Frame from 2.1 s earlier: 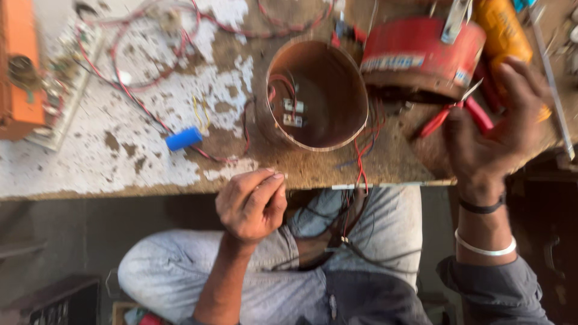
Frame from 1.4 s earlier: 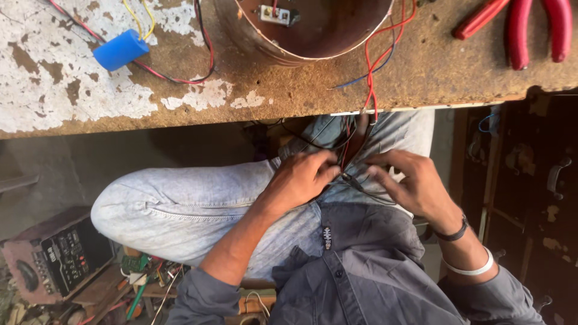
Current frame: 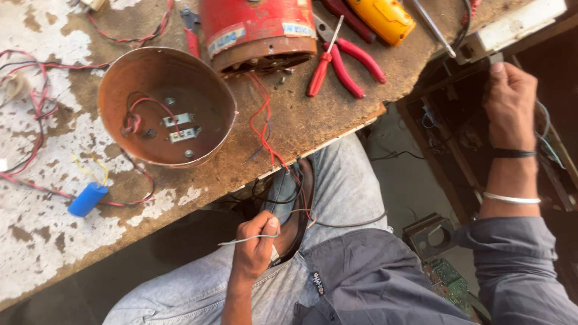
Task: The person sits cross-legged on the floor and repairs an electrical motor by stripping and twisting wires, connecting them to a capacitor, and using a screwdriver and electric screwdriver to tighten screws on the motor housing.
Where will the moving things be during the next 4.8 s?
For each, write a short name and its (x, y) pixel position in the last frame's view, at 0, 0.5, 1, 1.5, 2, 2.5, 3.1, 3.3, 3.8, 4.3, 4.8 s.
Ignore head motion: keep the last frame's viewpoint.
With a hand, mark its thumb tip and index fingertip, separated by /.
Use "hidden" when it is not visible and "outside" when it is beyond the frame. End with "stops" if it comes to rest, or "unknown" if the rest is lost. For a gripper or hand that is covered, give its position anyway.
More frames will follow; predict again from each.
thin grey test lead wires: (266, 236) (271, 226) (314, 224) (295, 227) (298, 229) (295, 227) (298, 226) (297, 226) (295, 222) (290, 222) (296, 218)
left hand: (276, 218)/(273, 232) (287, 218)/(289, 229) (304, 232)/(308, 217) (284, 221)/(286, 204) (285, 227)/(283, 207) (279, 224)/(277, 204) (283, 219)/(279, 201) (278, 219)/(275, 200) (264, 210)/(263, 196) (261, 208)/(262, 197) (274, 220)/(277, 203)
right hand: (497, 60)/(487, 85) (383, 156)/(386, 136) (339, 191)/(338, 203) (343, 194)/(336, 203) (342, 199)/(342, 213) (340, 195)/(345, 212) (338, 190)/(342, 210) (338, 189)/(342, 209) (337, 191)/(339, 210) (326, 197)/(326, 207) (343, 195)/(339, 201)

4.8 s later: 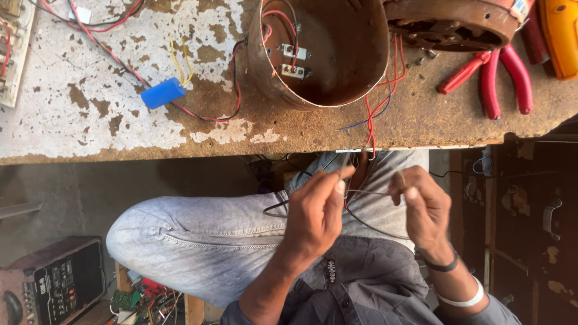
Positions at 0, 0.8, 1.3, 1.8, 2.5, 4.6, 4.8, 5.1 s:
red electric motor: (454, 23) (454, 23) (454, 23) (459, 5) outside outside outside outside
rusty metal cylindrical housing with red label: (318, 47) (318, 47) (320, 6) outside outside stops
thin grey test lead wires: (358, 191) (383, 217) (351, 202) stops
left hand: (342, 183)/(350, 168) (394, 247)/(399, 226) (348, 98)/(351, 49) (305, 70)/(254, 10) (402, 119)/outside outside outside outside
right hand: (415, 189)/(399, 193) (464, 201)/(467, 203) (561, 74)/outside unknown

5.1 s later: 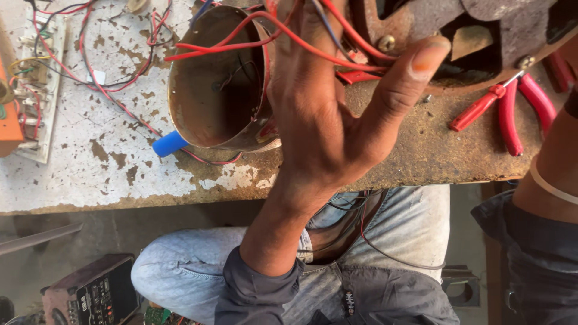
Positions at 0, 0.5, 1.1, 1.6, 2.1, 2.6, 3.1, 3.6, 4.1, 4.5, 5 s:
red electric motor: (461, 38) (443, 42) (448, 90) (435, 107) (431, 95) (433, 103) (424, 94) (426, 108) (426, 92) (421, 92) (418, 97)
long screwdriver with blue handle: hidden hidden hidden outside outside (574, 145) (533, 211) (446, 205) (454, 203) (438, 238) (436, 240)
left hand: (399, 62)/outside (415, 79)/outside (383, 185)/(348, 109) (378, 150)/(383, 93) (382, 135)/(363, 75) (376, 150)/(373, 84) (378, 143)/(357, 80) (385, 144)/(355, 90) (387, 139)/(359, 81) (378, 142)/(356, 81) (376, 144)/(355, 82)

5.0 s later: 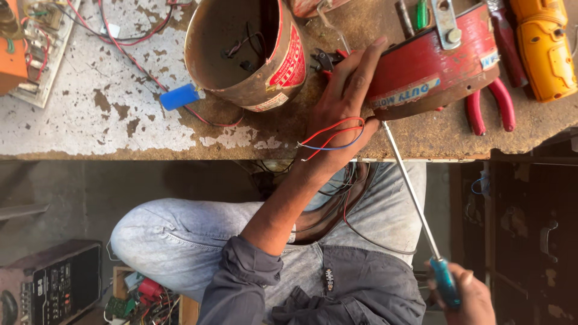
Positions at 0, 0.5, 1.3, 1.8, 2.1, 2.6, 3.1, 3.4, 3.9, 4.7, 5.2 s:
red electric motor: (432, 65) (432, 64) (433, 64) (436, 59) (425, 65) (435, 65) (432, 49) stops
rusty metal cylindrical housing with red label: (246, 51) (246, 51) (246, 51) (246, 51) (246, 51) (246, 51) (246, 51) (246, 51) (246, 51) (246, 51) (240, 33)
long screwdriver with blue handle: (423, 221) (427, 219) (424, 218) (425, 211) (419, 225) (428, 225) (411, 227) (392, 226) (390, 228) (453, 208) (452, 209)
left hand: (380, 121)/(377, 45) (383, 121)/(377, 45) (380, 124)/(376, 36) (366, 286)/(400, 223) (369, 141)/(386, 126) (380, 131)/(391, 122) (369, 117)/(383, 104) (370, 116)/(382, 102) (367, 114)/(379, 100) (332, 116)/(326, 111) (319, 113)/(316, 102)
right hand: (458, 270)/(435, 264) (472, 263)/(447, 268) (468, 270)/(439, 264) (461, 268)/(442, 260) (459, 270)/(429, 276) (465, 267)/(438, 262) (431, 275)/(415, 258) (394, 255)/(385, 262) (392, 245)/(390, 251) (455, 238)/(437, 246) (456, 238)/(437, 248)

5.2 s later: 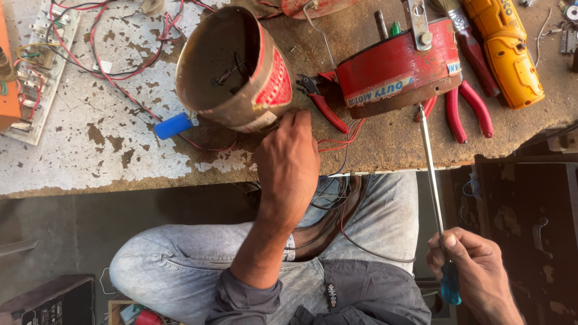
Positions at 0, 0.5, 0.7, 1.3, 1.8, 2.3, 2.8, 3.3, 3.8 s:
red electric motor: (399, 69) (399, 69) (399, 69) (419, 61) (401, 65) (406, 64) (402, 64) stops
rusty metal cylindrical housing with red label: (234, 69) (207, 60) (198, 57) (196, 61) stops
long screwdriver with blue handle: (437, 208) (437, 209) (438, 212) (457, 212) (458, 222) (455, 215) (450, 212) (442, 217) (451, 223)
left hand: (309, 132)/(305, 122) (271, 104)/(261, 136) (252, 104)/(245, 134) (437, 100)/(441, 22) (439, 112)/(462, 93) (437, 109)/(456, 82) (434, 107)/(450, 82) (430, 108)/(445, 86) (427, 104)/(444, 87)
right hand: (448, 236)/(433, 248) (451, 239)/(434, 252) (450, 240)/(434, 258) (468, 248)/(459, 245) (492, 272)/(448, 256) (479, 266)/(437, 249) (478, 256)/(437, 250) (457, 262)/(461, 284) (471, 255)/(441, 267)

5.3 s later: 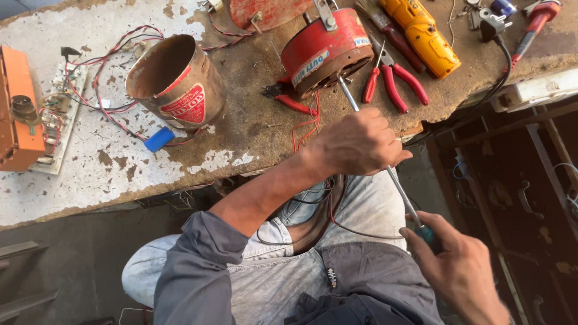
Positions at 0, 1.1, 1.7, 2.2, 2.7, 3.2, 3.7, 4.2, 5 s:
red electric motor: (327, 52) (326, 16) (316, 3) (321, 5) (315, 6) stops
long screwdriver with blue handle: (395, 179) (398, 37) (412, 20) outside outside outside stops
yellow electric screwdriver: (421, 32) (421, 32) (421, 32) (421, 32) (421, 32) (461, 66) (426, 107) (427, 121) (431, 122)
left hand: (408, 159)/(376, 152) (349, 49)/outside (343, 36)/outside (346, 32)/outside (339, 33)/outside (342, 34)/outside (339, 39)/outside (338, 43)/outside (334, 47)/outside
right hand: (407, 245)/(402, 230) (453, 97)/(461, 78) (453, 49)/(452, 42) (487, 50)/(481, 49) (425, 54)/(444, 21) (464, 90)/(457, 88) (456, 113)/(423, 112) (451, 128)/(427, 121) (457, 127)/(432, 123)

